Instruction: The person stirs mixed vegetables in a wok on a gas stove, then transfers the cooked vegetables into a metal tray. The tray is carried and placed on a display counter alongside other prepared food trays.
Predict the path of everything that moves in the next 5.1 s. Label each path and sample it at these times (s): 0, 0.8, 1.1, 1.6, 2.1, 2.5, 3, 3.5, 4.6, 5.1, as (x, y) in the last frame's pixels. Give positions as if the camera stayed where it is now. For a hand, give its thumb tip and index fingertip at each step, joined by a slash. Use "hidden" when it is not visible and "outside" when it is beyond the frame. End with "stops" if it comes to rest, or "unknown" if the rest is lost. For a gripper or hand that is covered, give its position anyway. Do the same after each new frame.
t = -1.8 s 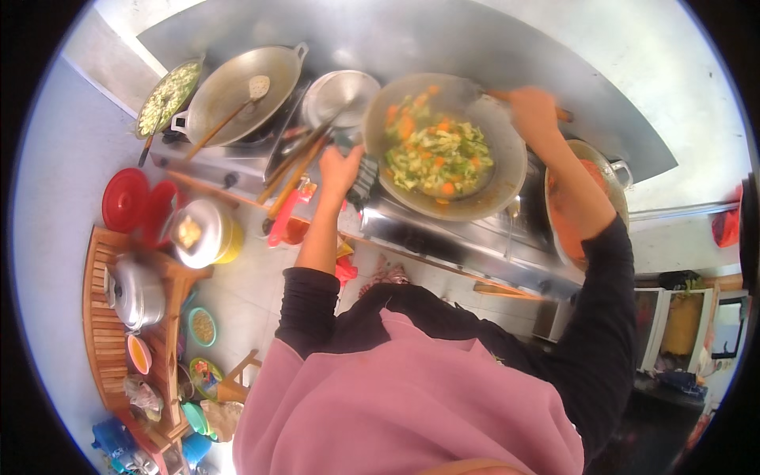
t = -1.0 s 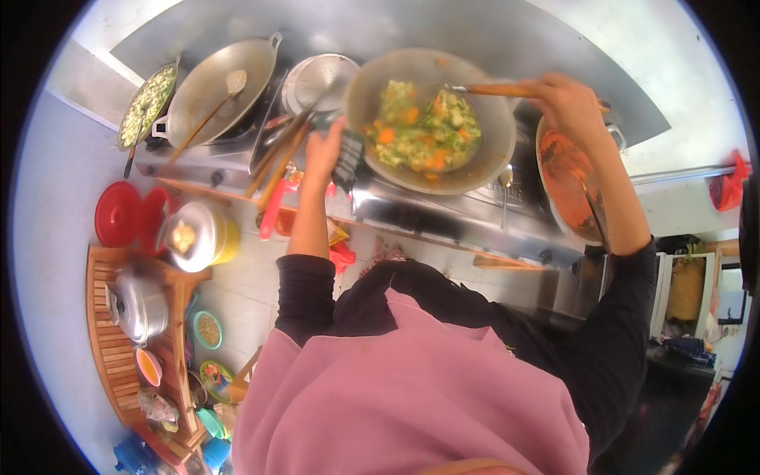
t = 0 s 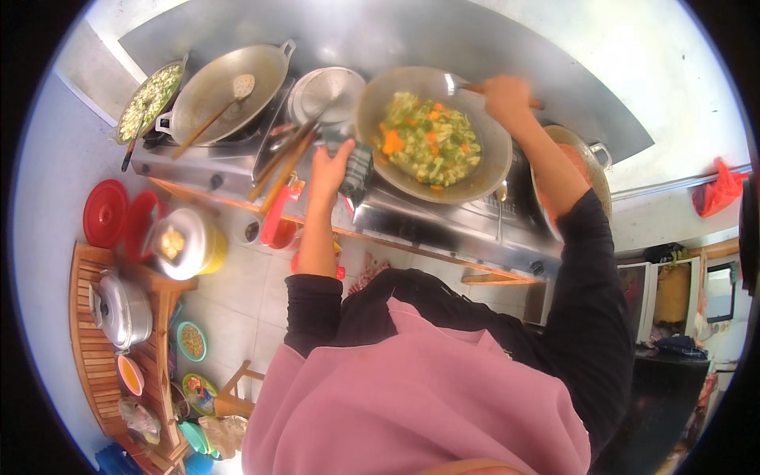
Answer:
metal spatula with light wooden handle: (475, 88) (470, 116) (489, 139) (495, 121) (489, 142) (496, 159) (510, 116) (494, 113) (460, 143) (486, 141)
dark green checked cloth: (355, 167) (350, 163) (351, 162) (351, 167) (350, 165) (345, 166) (342, 200) (309, 341) stops
left hand: (350, 141)/(347, 144) (348, 135)/(347, 135) (349, 131)/(349, 136) (345, 137)/(343, 143) (345, 136)/(346, 143) (336, 137)/(345, 146) (320, 172)/(332, 176) (299, 318)/(304, 331) (313, 331)/(306, 340) (313, 337)/(305, 345)
right hand: (491, 96)/(493, 96) (512, 109)/(494, 102) (534, 150)/(518, 137) (502, 122)/(508, 113) (511, 166)/(510, 154) (529, 188)/(522, 168) (512, 97)/(514, 93) (501, 114)/(514, 101) (480, 125)/(493, 133) (508, 138)/(512, 157)

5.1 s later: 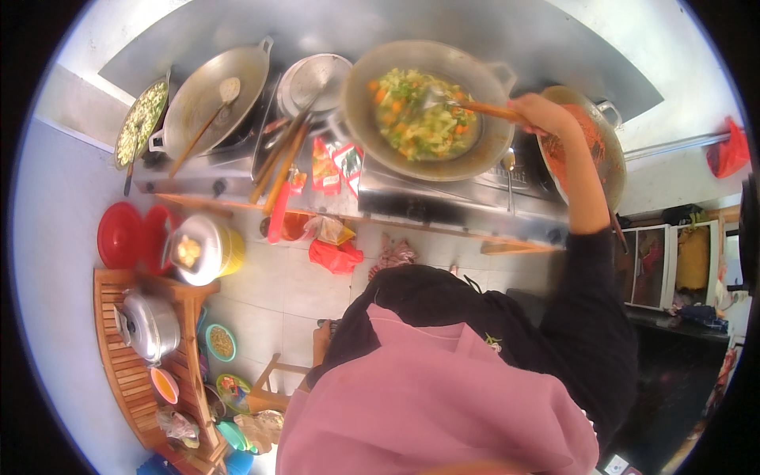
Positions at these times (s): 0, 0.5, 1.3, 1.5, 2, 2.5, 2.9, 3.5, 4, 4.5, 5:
metal spatula with light wooden handle: (484, 109) (482, 131) (496, 84) (493, 116) (495, 157) stops
dark green checked cloth: (329, 324) (330, 326) (337, 303) (339, 297) (345, 279) (389, 243) (407, 234) (409, 228) (391, 212) (358, 338) (351, 325)
metal spatula with dark handle: (617, 230) (617, 230) (617, 230) (617, 230) (597, 188) (618, 184) (604, 185) (609, 192) (600, 179) (589, 183) (607, 181)
right hand: (507, 104)/(514, 123) (505, 148)/(507, 146) (523, 92)/(520, 91) (504, 128)/(506, 128) (613, 209)/(620, 205) (632, 192)/(634, 195) (616, 196)/(616, 193) (627, 201)/(629, 197) (614, 198)/(615, 195) (609, 199)/(607, 191) (620, 193)/(620, 189)

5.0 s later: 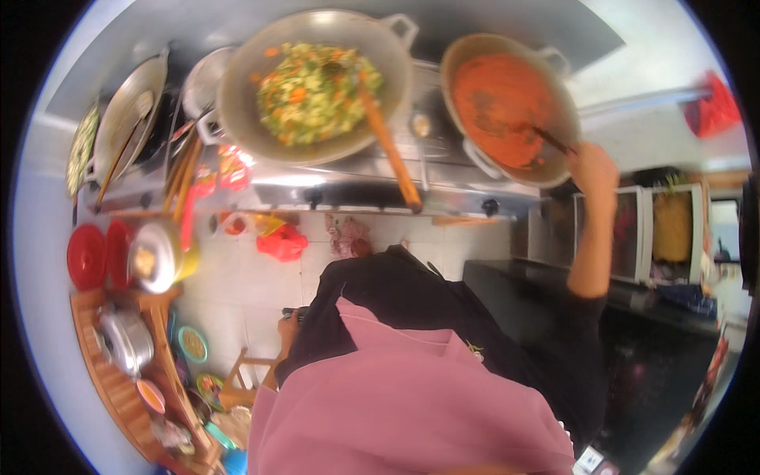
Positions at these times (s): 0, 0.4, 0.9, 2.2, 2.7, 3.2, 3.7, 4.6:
dark green checked cloth: (297, 315) (295, 298) (295, 331) (254, 364) (178, 338) (148, 299) (150, 301) (155, 310)
metal spatula with dark handle: (550, 139) (539, 119) (526, 126) hidden hidden hidden hidden hidden
teal plastic water dipper: hidden hidden hidden (132, 238) (132, 238) (132, 238) (140, 238) (106, 247)
left hand: (298, 311)/(293, 319) (293, 293)/(285, 301) (298, 323)/(292, 332) (240, 363)/(249, 369) (177, 332)/(182, 338) (148, 294)/(147, 300) (151, 296)/(150, 301) (146, 304)/(146, 308)
right hand: (571, 153)/(573, 148) (555, 151)/(558, 145) (550, 150)/(554, 144) (84, 253)/(77, 252) (130, 283)/(128, 287) (137, 267)/(136, 263) (151, 256)/(154, 254) (111, 251)/(112, 255)

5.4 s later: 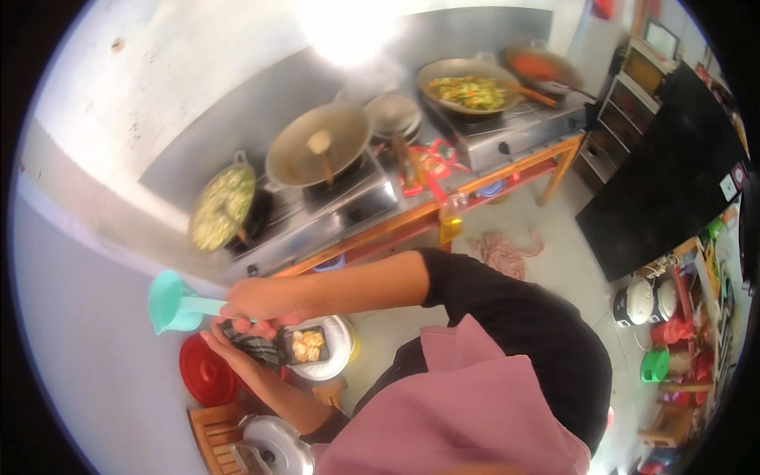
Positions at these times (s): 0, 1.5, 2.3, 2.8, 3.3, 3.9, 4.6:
dark green checked cloth: (256, 342) (567, 76) (551, 73) (551, 77) (561, 68) (572, 69) (571, 76)
metal spatula with dark handle: (572, 89) (584, 81) (578, 69) (574, 65) (563, 64) (564, 63) (541, 51)
teal plastic water dipper: (178, 304) (542, 48) (529, 55) (522, 57) (523, 48) (534, 50) (529, 53)
left hand: (205, 333)/(221, 311) (560, 58)/(556, 59) (548, 63)/(542, 63) (547, 66)/(537, 64) (555, 54)/(546, 55) (566, 58)/(557, 58) (568, 68)/(555, 66)
right hand: (223, 318)/(224, 327) (592, 101)/(591, 91) (593, 80)/(588, 76) (587, 71)/(584, 71) (572, 72)/(572, 73) (571, 60)/(570, 60) (553, 44)/(551, 45)

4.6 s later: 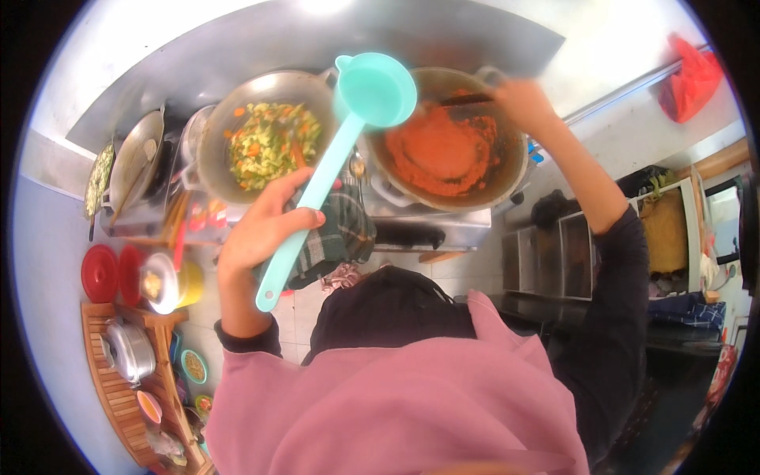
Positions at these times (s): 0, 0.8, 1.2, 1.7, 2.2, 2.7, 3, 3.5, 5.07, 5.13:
dark green checked cloth: (334, 235) (344, 222) (354, 212) (369, 220) (355, 236) (210, 380) (197, 427) (203, 439) (363, 264) (364, 264)
metal spatula with dark handle: (463, 100) (463, 145) (482, 146) (472, 144) (464, 147) (466, 156) (440, 166) (456, 174) (491, 185) (491, 186)
teal plastic water dipper: (361, 113) (372, 110) (386, 112) (391, 116) (372, 126) (206, 297) (171, 351) (159, 376) (390, 155) (389, 156)
left hand: (319, 222)/(335, 184) (343, 198)/(343, 168) (361, 186)/(357, 162) (371, 188)/(362, 170) (365, 199)/(362, 172) (188, 380)/(208, 330) (181, 436)/(186, 403) (185, 447)/(181, 419) (371, 234)/(362, 198) (371, 234)/(363, 200)
right hand: (504, 98)/(500, 97) (493, 155)/(499, 158) (505, 159)/(504, 161) (489, 158)/(493, 157) (487, 157)/(493, 157) (494, 151)/(500, 154) (488, 161)/(494, 166) (498, 167)/(506, 160) (520, 206)/(512, 189) (518, 208)/(510, 190)

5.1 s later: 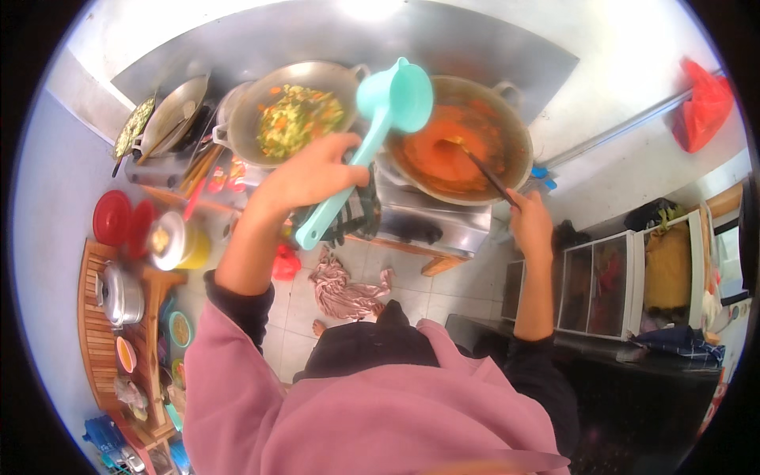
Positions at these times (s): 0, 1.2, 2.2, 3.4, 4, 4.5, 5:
dark green checked cloth: (351, 211) (135, 325) (136, 250) (162, 213) (139, 221) (80, 270) (95, 365)
metal spatula with dark handle: (487, 173) (162, 191) stops
teal plastic water dipper: (387, 113) (149, 271) (153, 230) (155, 215) (155, 215) (155, 215) hidden
rectangular metal tray: (101, 289) (101, 289) (101, 289) (101, 279) (83, 285) (72, 281) (92, 358)
left hand: (362, 180)/(363, 157) (120, 320)/(126, 308) (129, 249)/(134, 256) (102, 295)/(103, 298) (83, 294)/(80, 293) (72, 296)/(70, 298) (97, 373)/(99, 378)
right hand: (517, 210)/(512, 192) (127, 310)/(143, 310) (129, 240)/(130, 241) (158, 202)/(160, 208) (134, 215)/(138, 220) (74, 264)/(74, 263) (97, 368)/(91, 373)

